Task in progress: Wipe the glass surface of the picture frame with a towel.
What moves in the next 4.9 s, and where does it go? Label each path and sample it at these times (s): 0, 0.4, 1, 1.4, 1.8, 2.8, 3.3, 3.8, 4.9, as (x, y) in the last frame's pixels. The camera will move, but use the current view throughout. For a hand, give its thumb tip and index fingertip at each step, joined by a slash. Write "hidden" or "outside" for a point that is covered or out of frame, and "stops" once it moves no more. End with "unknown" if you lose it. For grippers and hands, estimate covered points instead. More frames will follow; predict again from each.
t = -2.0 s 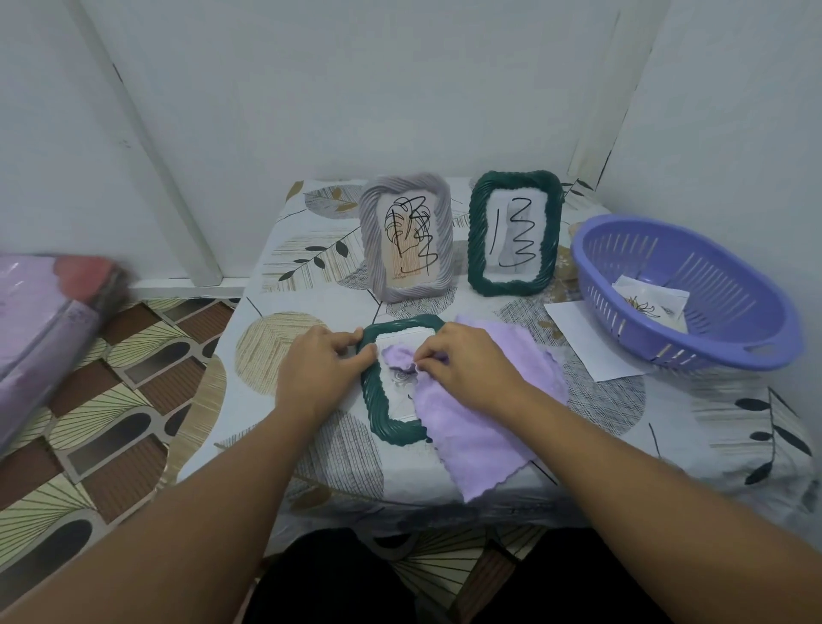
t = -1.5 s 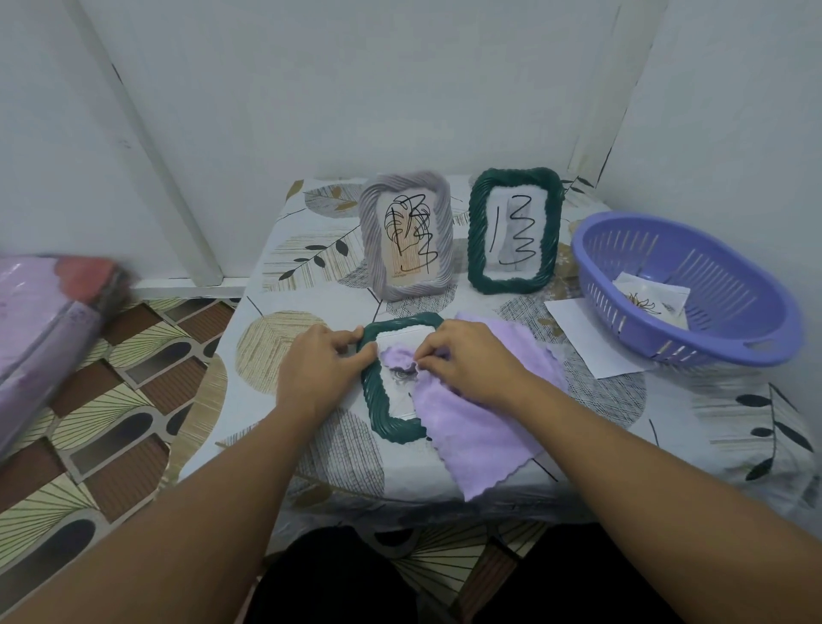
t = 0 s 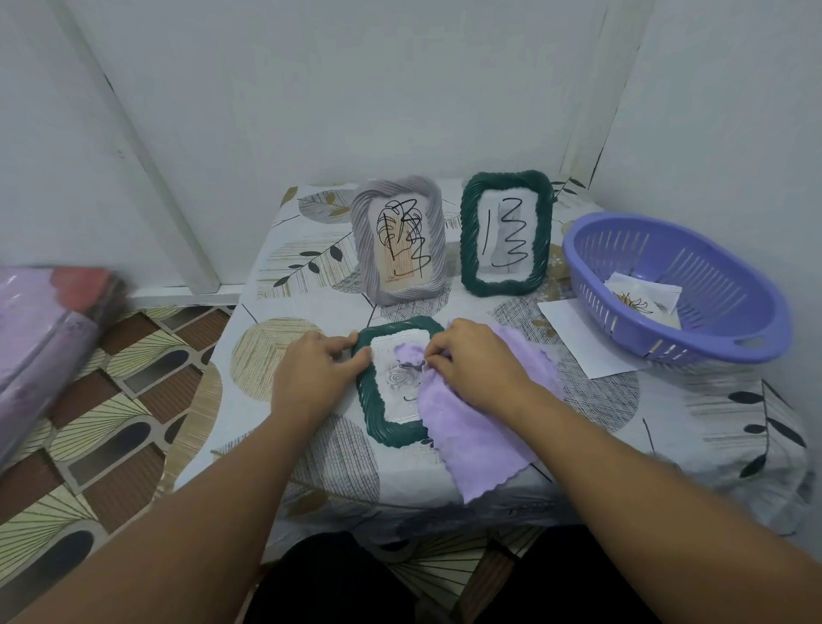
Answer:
lavender cloth towel: (483, 421) (485, 428) (485, 428) (483, 430) (483, 437) (494, 435) (497, 425) (482, 417) (477, 419)
right hand: (430, 354)/(424, 362) (430, 382)/(423, 387) (422, 380)/(415, 385) (412, 388)/(407, 392) (408, 400)/(406, 401) (441, 387)/(437, 391) (470, 354)/(466, 353) (427, 349)/(427, 356) (421, 352)/(421, 355)

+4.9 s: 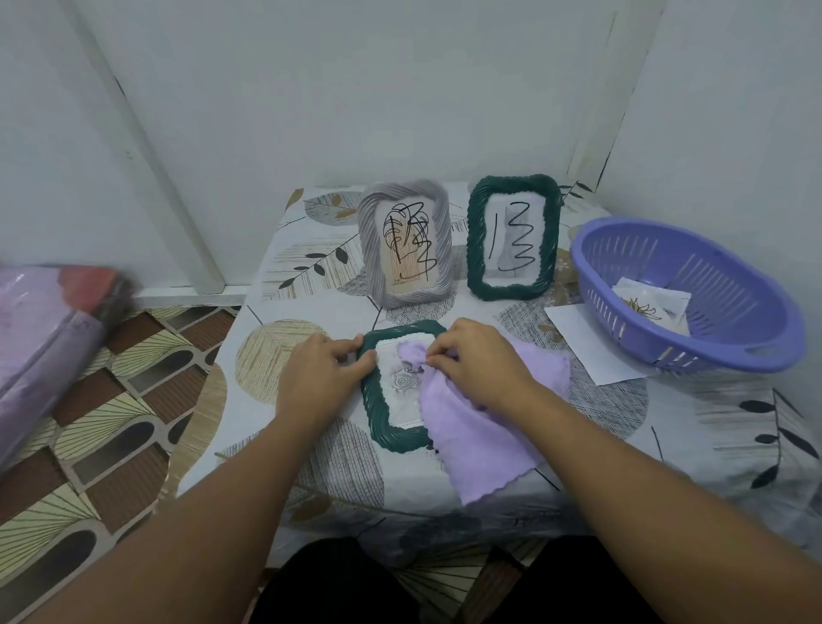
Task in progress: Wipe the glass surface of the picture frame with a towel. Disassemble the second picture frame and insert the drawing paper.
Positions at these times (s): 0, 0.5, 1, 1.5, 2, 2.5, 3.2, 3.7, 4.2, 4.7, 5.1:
lavender cloth towel: (483, 425) (471, 412) (518, 398) (542, 357) stops
green frame with rose picture: (406, 385) (404, 386) (415, 385) (414, 385) (414, 374) (376, 350) (334, 321) (291, 270) (282, 268) stops
left hand: (373, 347)/(360, 333) (372, 348)/(360, 333) (373, 349)/(362, 334) (375, 344)/(348, 361) (377, 355)/(379, 361) (344, 321)/(349, 315) (294, 297)/(306, 289) (241, 239)/(269, 244) (233, 238)/(273, 246) (225, 245)/(241, 265) (284, 260)/(277, 261)
right hand: (427, 356)/(427, 359) (433, 345)/(435, 354) (525, 337)/(518, 347) (440, 343)/(450, 339) (436, 343)/(447, 359) (427, 284)/(407, 318) (397, 242)/(352, 276) (358, 199)/(312, 248) (341, 205)/(298, 248) (345, 234)/(326, 270) (404, 241)/(389, 262)

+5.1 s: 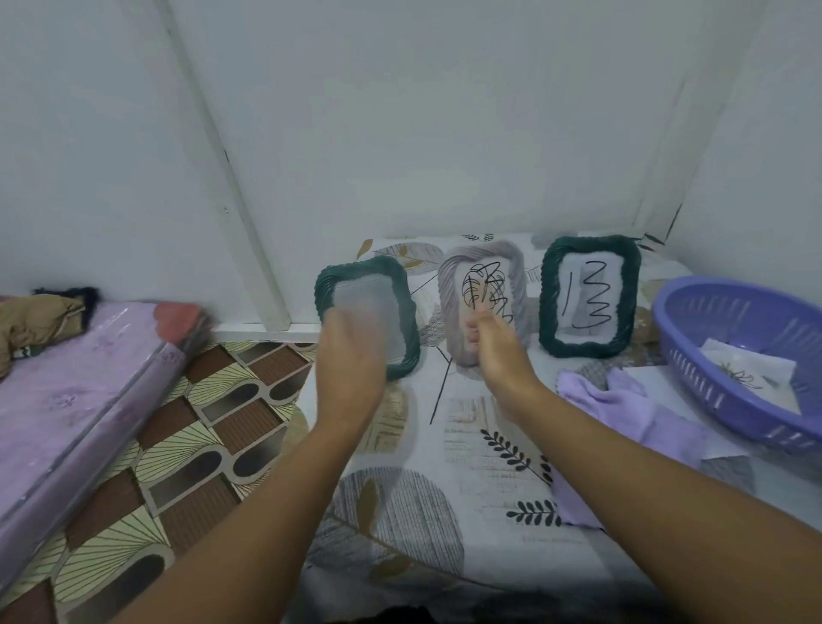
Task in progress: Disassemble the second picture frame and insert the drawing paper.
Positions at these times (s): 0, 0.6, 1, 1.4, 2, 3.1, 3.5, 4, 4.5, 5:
gray picture frame: (484, 300) (487, 301) (488, 304) (478, 341) (474, 355) (455, 403) (465, 429) (464, 441) stops
brown cardboard frame backing: hidden hidden hidden hidden hidden (455, 403) (463, 425) (464, 439) stops
left hand: (375, 318)/(368, 319) (457, 299)/(444, 289) (454, 310)/(452, 301) (437, 339)/(442, 328) (430, 356)/(430, 344) (408, 345)/(421, 368) (415, 378)/(415, 393) (423, 381)/(417, 383) (427, 377)/(418, 385) (414, 382)/(418, 386)
right hand: (484, 301)/(464, 319) (548, 275)/(531, 282) (543, 277)/(514, 291) (538, 306)/(504, 325) (522, 322)/(494, 339) (478, 364)/(506, 328) (488, 397)/(498, 377) (495, 390)/(511, 392) (489, 381)/(510, 392) (490, 381)/(511, 392)

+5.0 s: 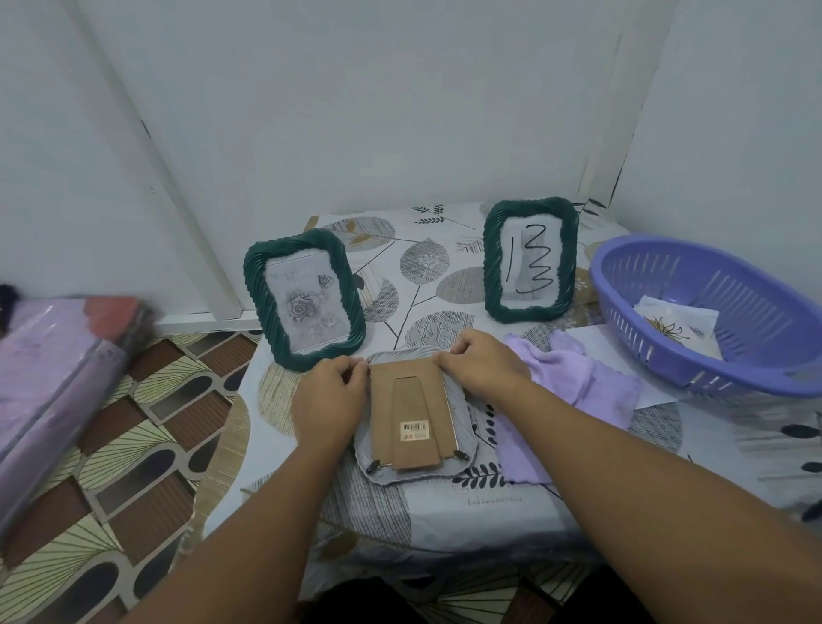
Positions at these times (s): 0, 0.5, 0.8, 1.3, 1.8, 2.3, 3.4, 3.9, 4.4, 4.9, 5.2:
left hand: (359, 358)/(364, 363) (358, 357)/(362, 361) (358, 358)/(362, 362) (362, 380)/(357, 389) (397, 476)/(383, 444) (399, 485)/(387, 457) (397, 483)/(387, 462) (360, 389)/(354, 390) (357, 400)/(353, 400) stops
right hand: (436, 351)/(458, 361) (444, 352)/(458, 361) (443, 353)/(458, 363) (446, 363)/(452, 356) (456, 449)/(463, 434) (458, 463)/(460, 445) (466, 450)/(455, 451) (469, 409)/(465, 392) (415, 380)/(433, 372) (379, 414)/(411, 369) (378, 414)/(403, 380)

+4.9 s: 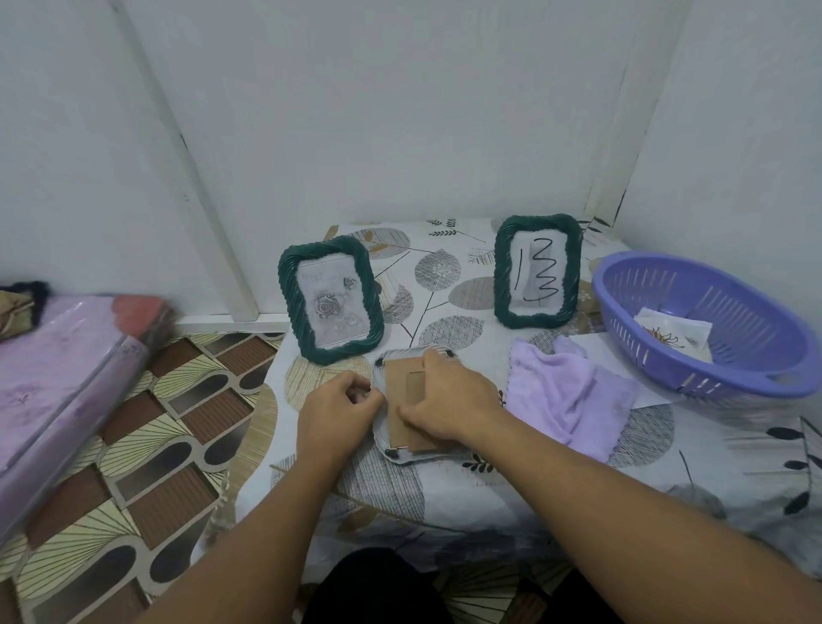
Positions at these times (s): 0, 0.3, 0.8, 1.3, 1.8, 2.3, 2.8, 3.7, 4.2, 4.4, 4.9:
brown cardboard frame backing: (416, 401) (418, 399) (419, 399) (420, 373) (422, 366) (486, 360) (503, 384) (523, 395) stops
white paper insert: hidden hidden hidden (443, 420) (443, 420) (443, 420) (443, 420) (434, 402) stops
left hand: (376, 391)/(373, 392) (377, 391)/(372, 393) (377, 392)/(372, 395) (360, 359)/(369, 366) (383, 361)/(391, 367) (367, 368)/(361, 368) (374, 381)/(374, 385) (395, 387)/(373, 384) (411, 398)/(384, 387) (413, 401)/(385, 386) (406, 395)/(400, 384)
right hand: (397, 403)/(427, 365) (397, 402)/(419, 374) (399, 403)/(415, 384) (404, 372)/(414, 350) (399, 369)/(450, 320) (464, 358)/(504, 326) (484, 383)/(526, 367) (429, 393)/(459, 373) (416, 407)/(441, 366) (416, 409)/(446, 365) (415, 412)/(447, 370)

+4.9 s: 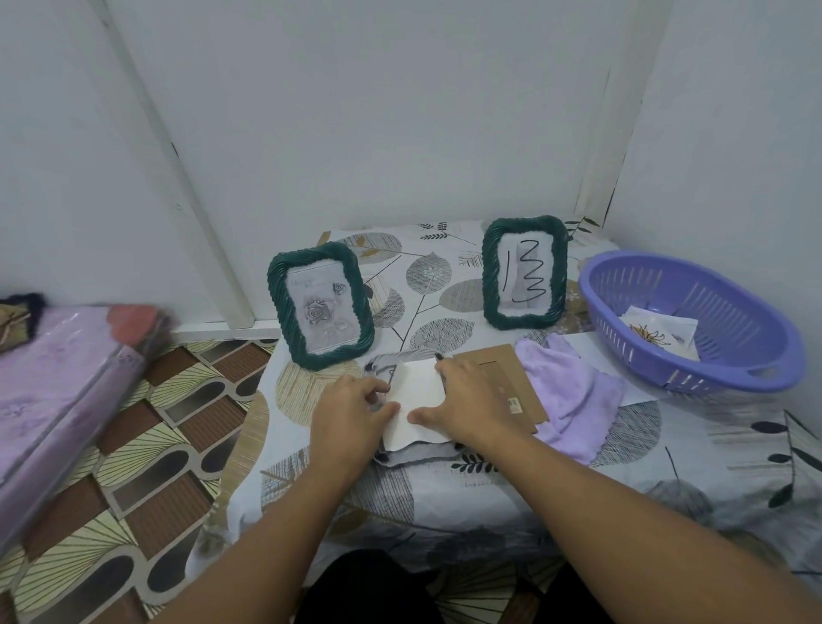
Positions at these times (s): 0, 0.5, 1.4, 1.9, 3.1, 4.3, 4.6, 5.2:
white paper insert: (415, 403) (417, 398) (555, 340) (614, 349) (621, 372) stops
paper with plant drawing: (658, 337) (658, 337) (658, 337) (658, 337) (658, 337) (644, 326) (641, 320) (642, 272)
left hand: (396, 399)/(390, 387) (387, 386)/(387, 388) (502, 328)/(505, 342) (554, 343)/(555, 342) (549, 379)/(548, 378) (609, 310)/(586, 317) (611, 310)/(586, 317) (593, 251)/(593, 271)
right hand: (405, 415)/(437, 372) (409, 394)/(439, 370) (598, 308)/(608, 301) (672, 346)/(671, 353) (638, 321)/(658, 355) (692, 350)/(696, 318) (692, 339)/(683, 341) (663, 271)/(671, 301)

